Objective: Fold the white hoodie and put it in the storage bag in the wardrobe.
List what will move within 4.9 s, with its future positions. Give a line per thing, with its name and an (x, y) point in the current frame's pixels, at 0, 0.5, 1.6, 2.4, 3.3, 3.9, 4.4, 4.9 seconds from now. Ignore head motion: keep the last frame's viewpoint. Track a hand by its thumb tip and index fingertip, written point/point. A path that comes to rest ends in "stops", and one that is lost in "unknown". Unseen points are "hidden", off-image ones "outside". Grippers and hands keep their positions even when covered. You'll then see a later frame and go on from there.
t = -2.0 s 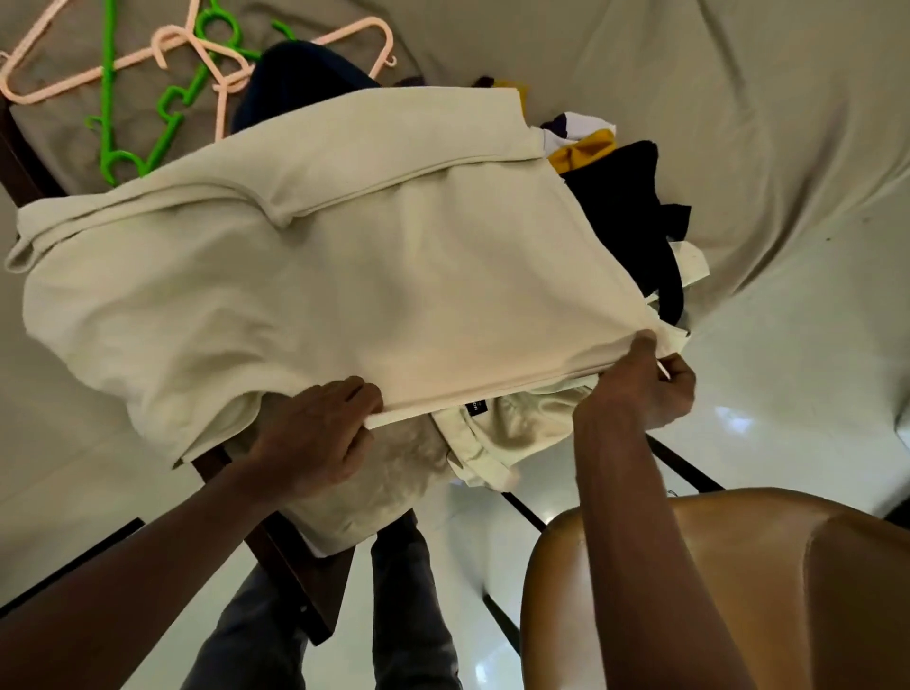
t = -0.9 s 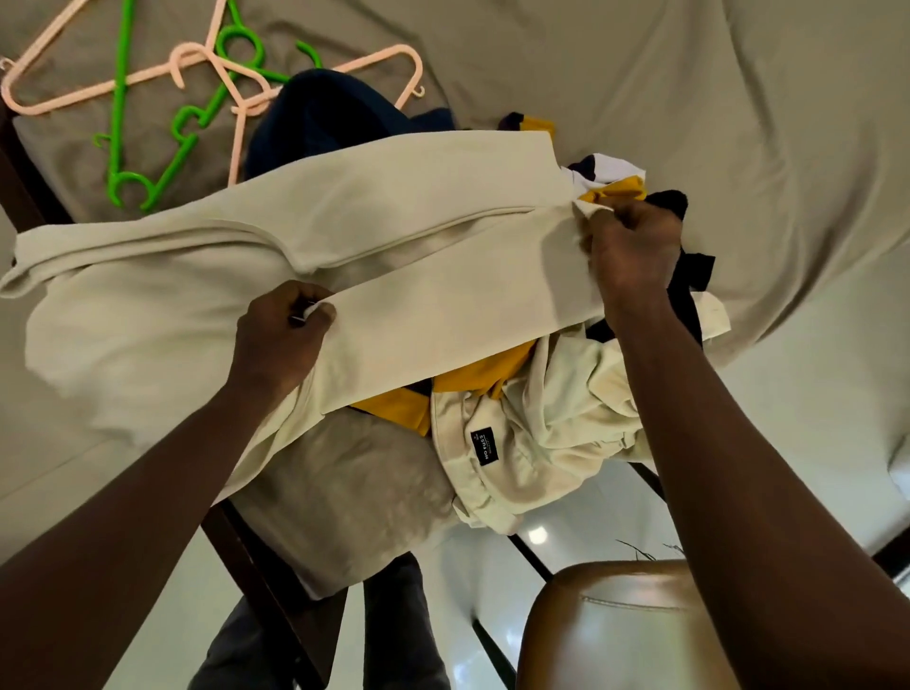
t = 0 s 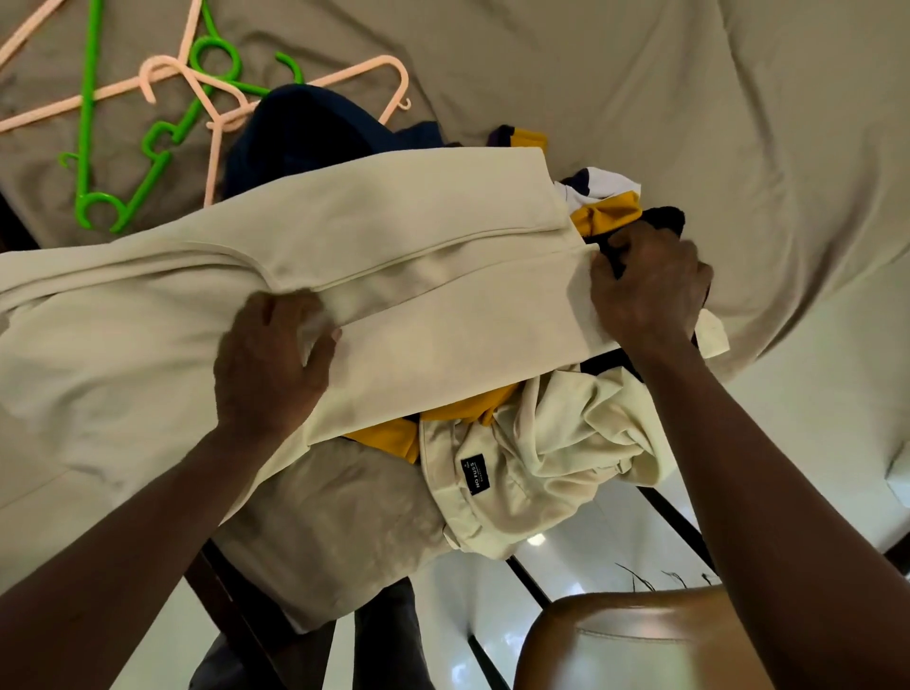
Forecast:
white hoodie with RESILIENT print: (327, 306) (328, 311) (320, 328) (314, 333) (294, 335) (278, 330) (319, 323) (302, 330)
left hand: (329, 335)/(312, 311) (298, 301)/(308, 280) (131, 559)/(148, 521) (126, 547)/(143, 543) (100, 539)/(91, 526) outside/(13, 512) outside (165, 565)/(145, 534)
right hand: (602, 254)/(619, 245) (581, 226)/(577, 223) (306, 405)/(306, 396) (312, 420)/(293, 385) (299, 423)/(280, 378) (306, 441)/(291, 410) (326, 464)/(306, 425) (277, 483)/(247, 434)

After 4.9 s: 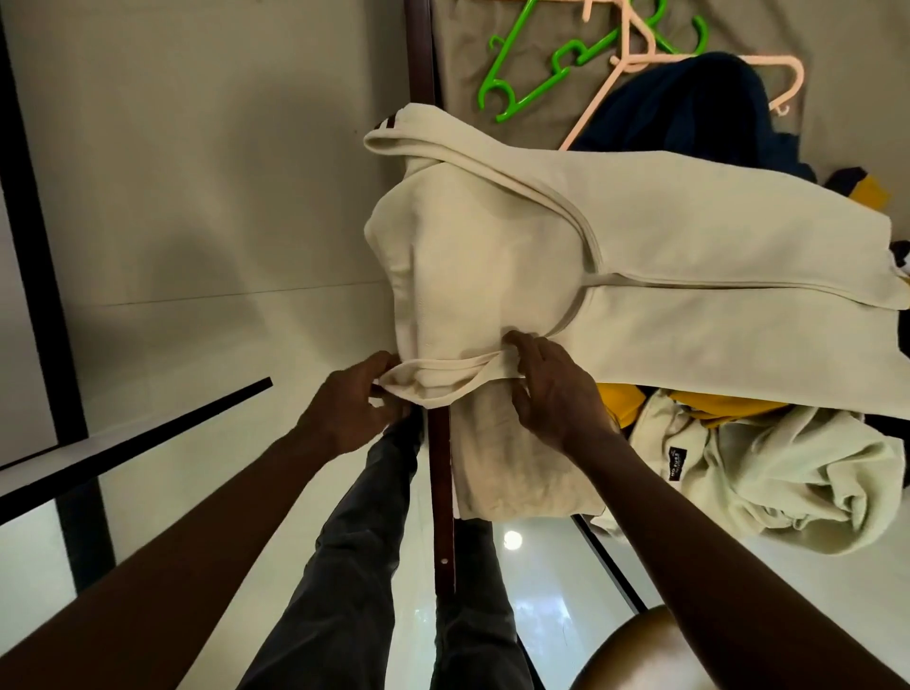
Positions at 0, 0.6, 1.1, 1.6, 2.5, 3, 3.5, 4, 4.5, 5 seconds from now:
white hoodie with RESILIENT print: (619, 273) (613, 269) (630, 268) (591, 252) (600, 248) (630, 255) (636, 258) (582, 234) (548, 231) (683, 255)
left hand: (408, 409)/(404, 377) (333, 322)/(336, 338) (589, 351)/(582, 302) (664, 325)/(668, 256) (719, 248)/(716, 221) (833, 325)/(848, 253) (833, 268)/(769, 256) (593, 250)/(590, 231) (589, 279)/(539, 216) (747, 279)/(717, 255)
right hand: (516, 388)/(508, 337) (529, 369)/(525, 355) (733, 332)/(753, 319) (854, 271)/(870, 293) (743, 341)/(774, 318) (790, 344)/(821, 336) (785, 348)/(806, 321) (675, 309)/(686, 300) (596, 296)/(622, 272) (817, 281)/(823, 265)

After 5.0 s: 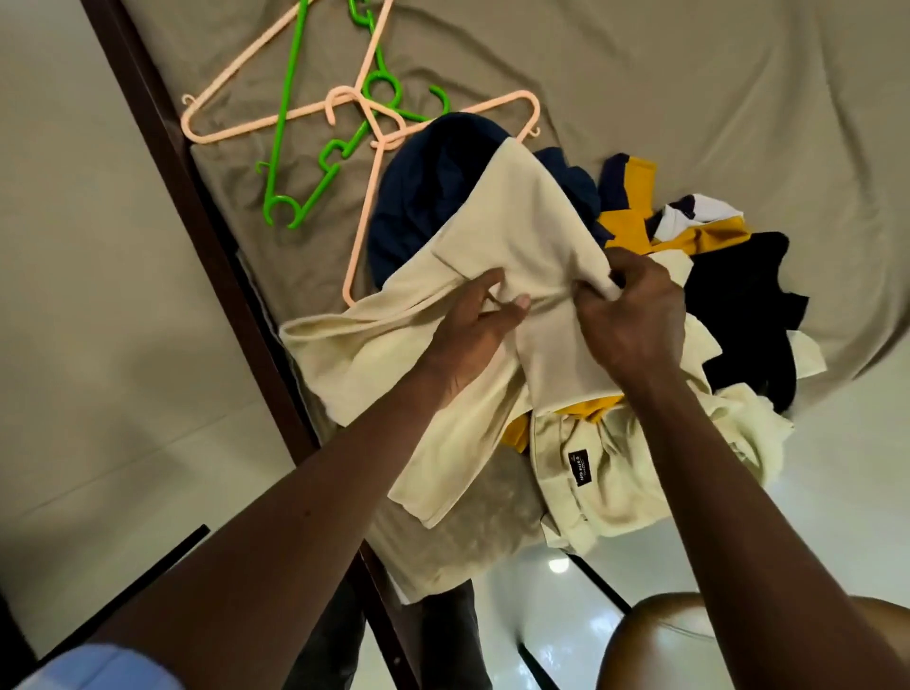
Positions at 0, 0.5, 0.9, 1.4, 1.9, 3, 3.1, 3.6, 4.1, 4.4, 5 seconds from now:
white hoodie with RESILIENT print: (476, 292) (411, 354) (418, 378) (410, 369) (418, 362) (417, 390) (421, 391) (432, 389) (417, 392) stops
left hand: (530, 295)/(512, 277) (356, 303)/(346, 302) (350, 348)/(318, 282) (398, 491)/(447, 453) (446, 428)/(462, 389) (403, 281)/(382, 289) (394, 278)/(381, 294) (369, 312)/(343, 314) (356, 319)/(336, 305) (371, 332)/(345, 303) (397, 341)/(380, 343)
right hand: (585, 276)/(587, 260) (393, 445)/(382, 403) (497, 436)/(515, 440) (477, 453)/(496, 453) (434, 454)/(459, 437) (518, 398)/(500, 413) (521, 406)/(501, 415) (524, 446)/(497, 468) (487, 497)/(473, 503) (493, 448)/(510, 451) (450, 429)/(460, 426)

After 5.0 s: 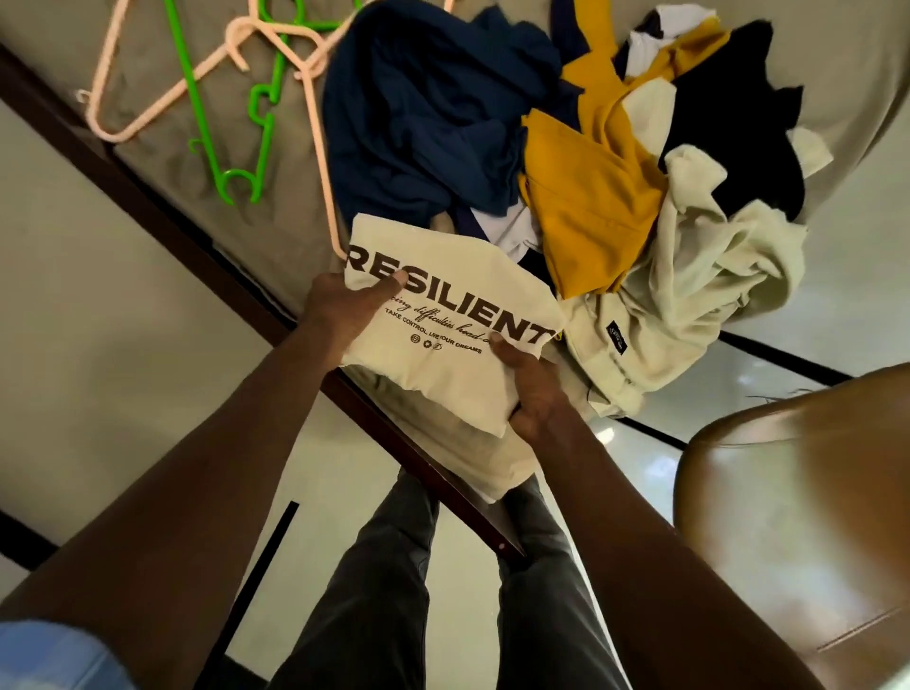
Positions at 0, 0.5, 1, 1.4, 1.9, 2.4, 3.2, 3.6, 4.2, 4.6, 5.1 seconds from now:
white hoodie with RESILIENT print: (444, 320) (368, 399) hidden hidden hidden hidden hidden hidden hidden hidden hidden
left hand: (406, 278)/(389, 286) (143, 492)/(201, 426) unknown
right hand: (483, 344)/(490, 339) (483, 408)/(462, 341) unknown

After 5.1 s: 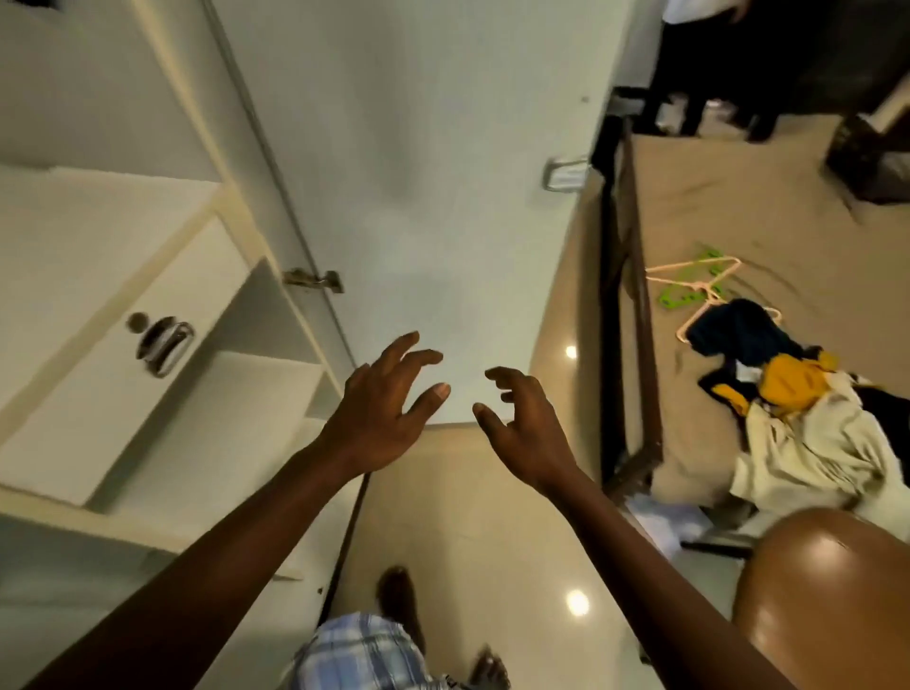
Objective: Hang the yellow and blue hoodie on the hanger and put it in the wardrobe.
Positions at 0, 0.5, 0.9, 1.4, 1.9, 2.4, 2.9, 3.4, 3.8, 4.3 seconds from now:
yellow, white and blue hoodie: (789, 381) (789, 381) (789, 381) (789, 381) (789, 381) (801, 356) (843, 254) (875, 184) (904, 168) (863, 229)
left hand: (446, 382)/(442, 355) (629, 356)/(621, 354) (676, 330)/(680, 322) (720, 311)/(726, 306) (732, 362)/(747, 355) (750, 369)/(753, 354) (835, 259)/(833, 255) outside outside (901, 154)/(880, 141)
right hand: (475, 405)/(489, 370) (653, 405)/(667, 402) (695, 372)/(712, 370) (740, 349)/(751, 351) (753, 377)/(780, 383) (830, 345)/(817, 354) (897, 238)/(886, 240) (888, 204)/(902, 214) outside outside

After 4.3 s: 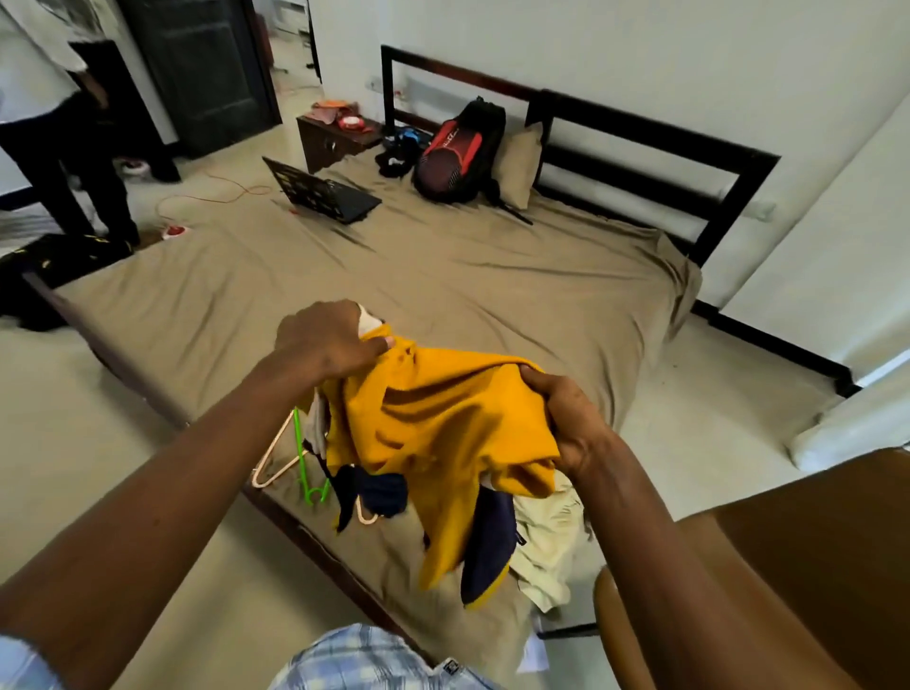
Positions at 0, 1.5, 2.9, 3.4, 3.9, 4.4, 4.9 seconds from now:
yellow, white and blue hoodie: (441, 427) (546, 420) (473, 482) (489, 467) (464, 459) stops
green plastic hanger: (310, 462) (310, 462) (310, 462) (310, 462) (310, 462) (306, 408) (323, 404)
pink plastic hanger: (282, 448) (282, 448) (282, 448) (282, 448) (282, 448) (282, 448) (320, 391)
left hand: (395, 339)/(357, 314) (500, 399)/(513, 395) (413, 466)/(421, 466) (384, 431)/(370, 437) (352, 451)/(344, 441) (295, 457)/(294, 459) (314, 446)/(316, 439)
right hand: (516, 373)/(497, 390) (724, 425)/(726, 424) (644, 350)/(642, 302) (521, 388)/(524, 371) (404, 449)/(416, 434) (402, 457)/(415, 432) (397, 455)/(417, 434)

